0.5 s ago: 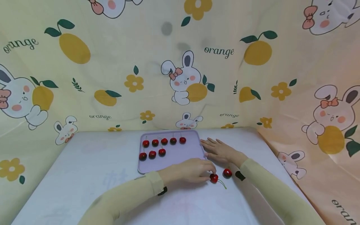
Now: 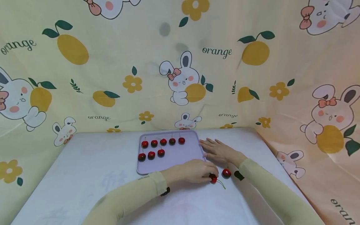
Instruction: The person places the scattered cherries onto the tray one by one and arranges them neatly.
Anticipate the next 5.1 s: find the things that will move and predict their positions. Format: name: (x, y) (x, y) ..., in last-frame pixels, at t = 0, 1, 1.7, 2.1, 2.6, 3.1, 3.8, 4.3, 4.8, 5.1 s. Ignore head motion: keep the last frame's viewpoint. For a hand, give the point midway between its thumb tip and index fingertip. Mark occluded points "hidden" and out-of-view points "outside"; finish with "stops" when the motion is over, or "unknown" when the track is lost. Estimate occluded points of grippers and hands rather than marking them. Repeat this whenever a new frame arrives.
red cherry with stem: (213, 179) (213, 180) (210, 175) (200, 166) (182, 153) (172, 149) (171, 152) stops
left hand: (217, 178) (216, 182) (214, 178) (204, 167) (187, 155) (177, 151) (176, 154) (176, 154) (176, 152) (172, 149)

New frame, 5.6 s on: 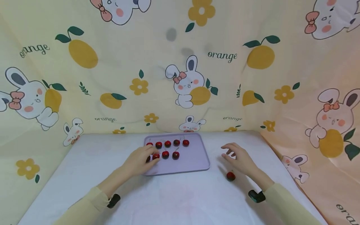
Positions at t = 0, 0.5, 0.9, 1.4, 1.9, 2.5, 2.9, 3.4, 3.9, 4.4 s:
red cherry with stem: (231, 176) (231, 176) (230, 176) (227, 175) (225, 174) (220, 175) (220, 175) (219, 173) (212, 161) (202, 154)
left hand: (163, 157) (152, 168) (150, 172) stops
right hand: (224, 152) (237, 170) (235, 176) (231, 175) (228, 174) (224, 175) (222, 175) (221, 174) (215, 162) (205, 155)

